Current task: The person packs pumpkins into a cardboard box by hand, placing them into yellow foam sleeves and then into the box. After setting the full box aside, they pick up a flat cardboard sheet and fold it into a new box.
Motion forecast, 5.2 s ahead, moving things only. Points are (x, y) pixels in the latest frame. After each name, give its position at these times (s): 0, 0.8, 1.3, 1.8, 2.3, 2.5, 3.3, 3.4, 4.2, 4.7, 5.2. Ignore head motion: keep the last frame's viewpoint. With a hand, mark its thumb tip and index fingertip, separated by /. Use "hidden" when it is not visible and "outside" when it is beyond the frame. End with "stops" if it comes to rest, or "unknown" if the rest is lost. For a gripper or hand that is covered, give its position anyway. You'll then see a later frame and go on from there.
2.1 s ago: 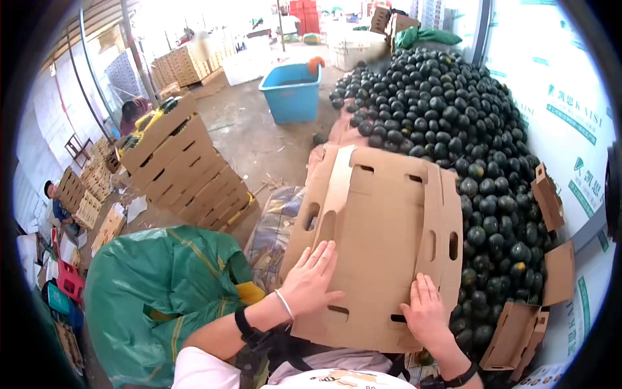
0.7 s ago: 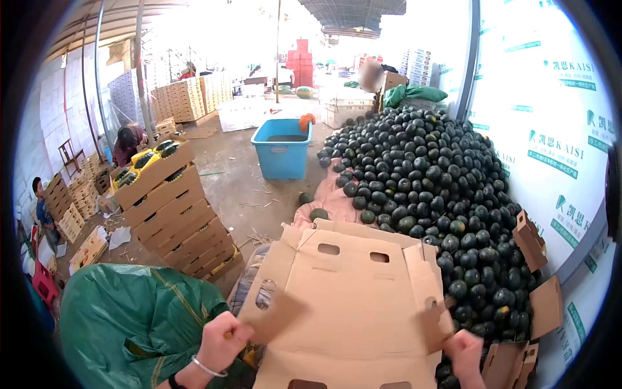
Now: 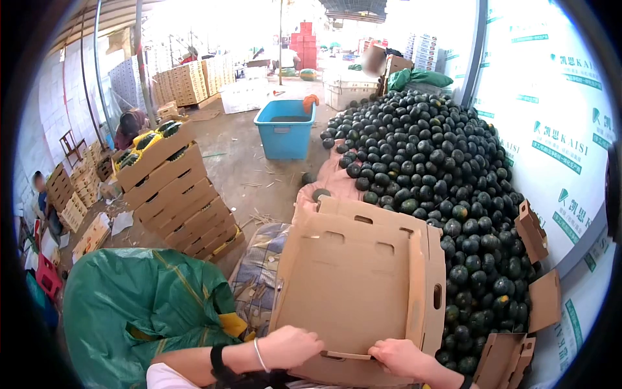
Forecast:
brown cardboard tray box: (350, 287) (334, 324) (335, 348) (341, 352) (337, 353) (336, 349) (347, 358) (362, 327) hidden hidden hidden
brown cardboard tray box: (389, 219) (389, 219) (389, 219) (389, 219) (389, 219) (389, 219) (389, 219) (389, 219) (313, 303) (293, 322) (340, 300)
left hand: (308, 357)/(311, 346) (268, 286)/(271, 268) (248, 263)/(280, 281) (257, 273)/(281, 292) (252, 274)/(275, 293) (253, 270)/(277, 291) (309, 307)/(318, 284) (286, 283)/(288, 246) (290, 336)/(267, 292) (277, 331)/(282, 321) unknown
right hand: (380, 361)/(373, 356) (425, 294)/(409, 290) (422, 308)/(416, 300) (423, 313)/(418, 306) (419, 322)/(417, 316) (410, 311)/(405, 301) (391, 318)/(393, 317) (438, 320)/(438, 318) (412, 338)/(434, 313) (423, 329)/(410, 321) unknown

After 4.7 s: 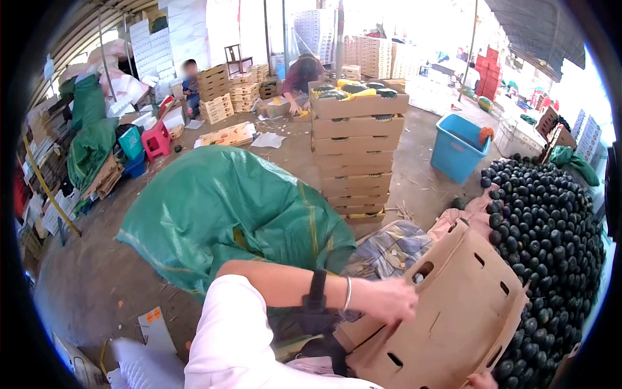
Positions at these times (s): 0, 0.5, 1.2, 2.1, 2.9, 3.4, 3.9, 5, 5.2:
brown cardboard tray box: (447, 316) (483, 317) (526, 313) (404, 353) hidden hidden hidden hidden hidden
brown cardboard tray box: hidden hidden (424, 327) (424, 327) (442, 319) (447, 321) (452, 314) (412, 348) (420, 348)

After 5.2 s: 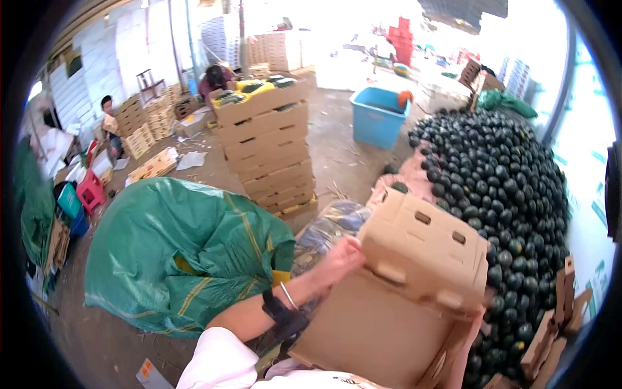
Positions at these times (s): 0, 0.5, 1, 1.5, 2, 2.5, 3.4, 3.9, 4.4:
brown cardboard tray box: (394, 316) (383, 325) (436, 318) (488, 304) (527, 288) stops
brown cardboard tray box: (432, 224) (432, 224) (416, 278) (424, 275) (420, 278) (406, 285) (373, 299) (352, 308) (360, 342)
left hand: (363, 253)/(374, 259) (379, 294)/(386, 284) (358, 285)/(344, 253) (380, 322)/(387, 281) (359, 305)/(366, 294) unknown
right hand: (471, 305)/(457, 305) (440, 318)/(448, 309) (471, 335)/(480, 329) (453, 340)/(470, 326) (466, 339)/(458, 330) unknown

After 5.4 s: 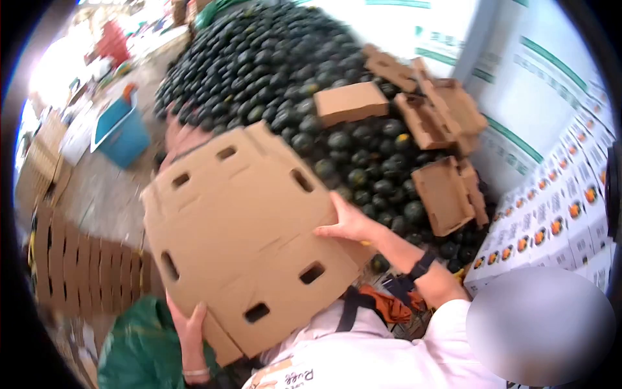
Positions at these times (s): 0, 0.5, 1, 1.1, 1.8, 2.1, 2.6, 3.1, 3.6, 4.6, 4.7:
brown cardboard tray box: (248, 238) (240, 248) (186, 148) (181, 148) (235, 235) (245, 240) (243, 280) (274, 305) (266, 277) (471, 124) (471, 124)
brown cardboard tray box: hidden hidden (238, 250) (238, 250) (238, 250) (238, 250) (238, 250) (238, 250) (238, 250) (229, 229) (226, 231)
left hand: (199, 306)/(171, 283) (206, 324)/(204, 292) (90, 254)/(93, 248) (81, 242)/(91, 246) (221, 312)/(213, 298) (235, 320)/(235, 303) (151, 282)/(155, 264) (153, 289)/(176, 278) (150, 262)/(131, 228) (252, 295)/(212, 262) (250, 291)/(216, 261)
right hand: (321, 228)/(336, 192) (319, 227)/(297, 226) (304, 87)/(296, 99) (303, 89)/(298, 104) (310, 268)/(292, 258) (316, 270)/(304, 268) (286, 211)/(280, 189) (288, 208)/(281, 223) (341, 203)/(340, 200) (315, 224)/(327, 192) (307, 234)/(309, 204)

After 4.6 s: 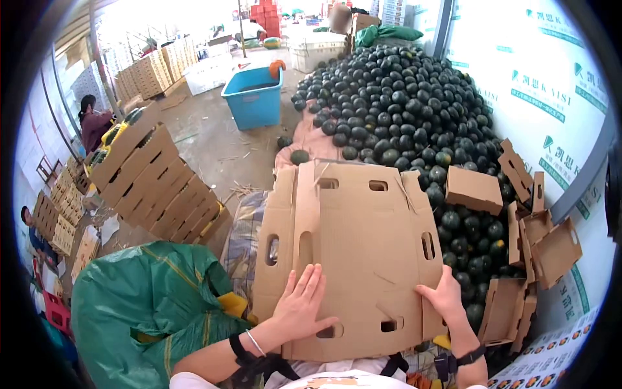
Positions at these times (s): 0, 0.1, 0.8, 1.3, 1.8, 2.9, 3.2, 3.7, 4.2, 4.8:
brown cardboard tray box: (355, 258) (353, 258) (362, 249) (350, 291) (354, 275) (357, 299) (374, 324) (385, 334) (535, 227) (548, 253)
brown cardboard tray box: hidden hidden (349, 345) (349, 345) (349, 345) (349, 345) (349, 345) (349, 345) (349, 345) (350, 268)
left hand: (334, 318)/(319, 275) (333, 315)/(322, 275) (200, 215)/(206, 232) (223, 284)/(220, 292) (267, 316)/(271, 300) (258, 249)/(265, 230) (269, 257)/(280, 247) (301, 297)/(311, 276) (245, 272)/(236, 238) (315, 309)/(318, 276)
right hand: (417, 289)/(438, 266) (409, 293)/(424, 270) (453, 264)/(473, 229) (440, 285)/(442, 280) (420, 300)/(431, 279) (391, 347)/(386, 335) (426, 271)/(408, 268) (398, 301)/(399, 289) (502, 283)/(510, 275) (387, 303)/(397, 276)

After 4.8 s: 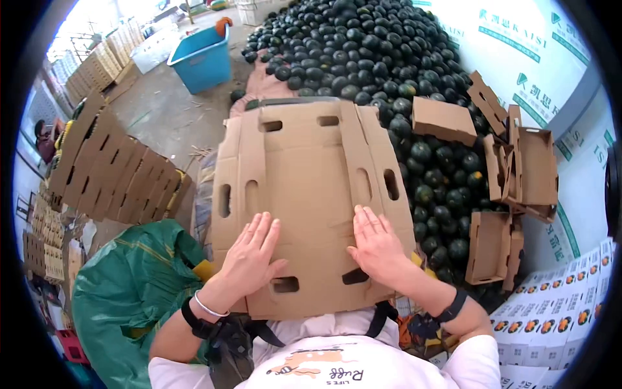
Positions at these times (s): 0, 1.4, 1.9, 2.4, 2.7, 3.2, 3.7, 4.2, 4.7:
brown cardboard tray box: (309, 209) (289, 165) (287, 267) (291, 286) (313, 253) (537, 192) stops
brown cardboard tray box: hidden (187, 139) (187, 139) (187, 139) (187, 139) (256, 210) (238, 202) (253, 212) (214, 225)
left hand: (277, 261)/(273, 224) (239, 267)/(233, 231) (230, 225)/(232, 197) (251, 245)/(246, 229) (237, 209)/(225, 167) (240, 257)/(208, 225) (239, 251)/(202, 221) (262, 255)/(260, 223) (229, 311)/(224, 306)
right hand: (357, 245)/(363, 212) (381, 238)/(379, 234) (387, 194)/(365, 200) (366, 237)/(362, 221) (408, 213)/(415, 206) (390, 231)/(411, 196) (383, 234)/(383, 213) (377, 242)/(359, 228) (399, 277)/(392, 269)

